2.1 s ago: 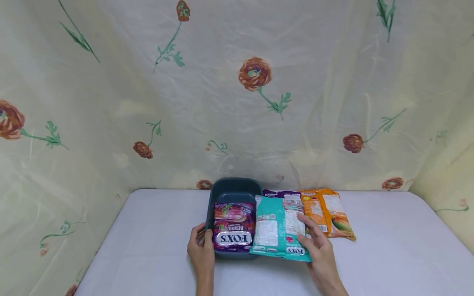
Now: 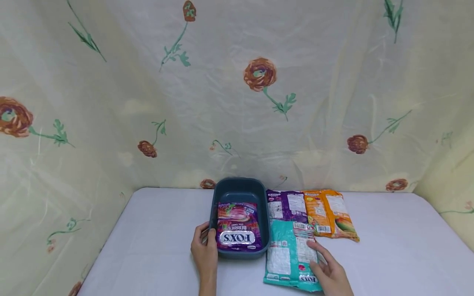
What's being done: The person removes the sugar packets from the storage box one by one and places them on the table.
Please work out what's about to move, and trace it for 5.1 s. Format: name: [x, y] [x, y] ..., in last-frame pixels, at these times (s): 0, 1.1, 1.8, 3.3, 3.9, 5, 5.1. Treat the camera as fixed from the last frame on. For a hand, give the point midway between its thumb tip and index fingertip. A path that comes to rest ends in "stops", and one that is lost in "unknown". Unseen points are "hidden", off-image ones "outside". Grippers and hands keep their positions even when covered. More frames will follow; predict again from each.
right hand: [313, 244] [314, 242] [317, 233] [264, 213] [259, 212] [251, 212] [251, 212]

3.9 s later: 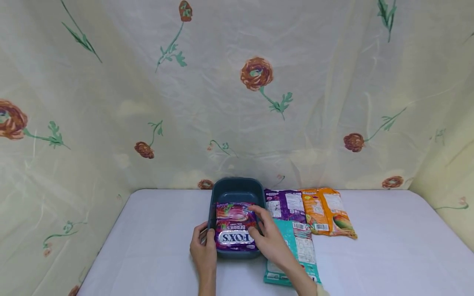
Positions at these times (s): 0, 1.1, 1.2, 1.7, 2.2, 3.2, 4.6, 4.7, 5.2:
purple Fox's Berries candy bag: [237, 227] [236, 226] [236, 226] [236, 225] [236, 223] [236, 223] [244, 221] [246, 223] [261, 224]
right hand: [257, 211] [249, 212] [249, 212] [249, 211] [248, 211] [248, 209] [263, 206] [264, 206] [280, 207]

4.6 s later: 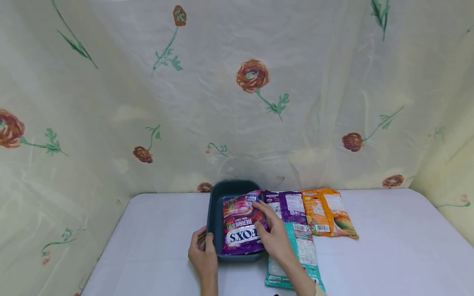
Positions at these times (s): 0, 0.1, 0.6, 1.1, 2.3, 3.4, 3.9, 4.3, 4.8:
purple Fox's Berries candy bag: [244, 224] [245, 225] [262, 226] [271, 228] [285, 232] [307, 239] [314, 242] [321, 246] [329, 251]
right hand: [262, 207] [264, 208] [280, 209] [289, 210] [304, 213] [323, 220] [332, 223] [339, 227] [346, 232]

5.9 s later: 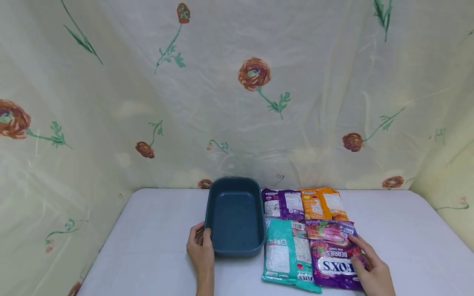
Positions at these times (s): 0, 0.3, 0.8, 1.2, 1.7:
right hand: [351, 239] [349, 241] [352, 240] [362, 240] [359, 239]

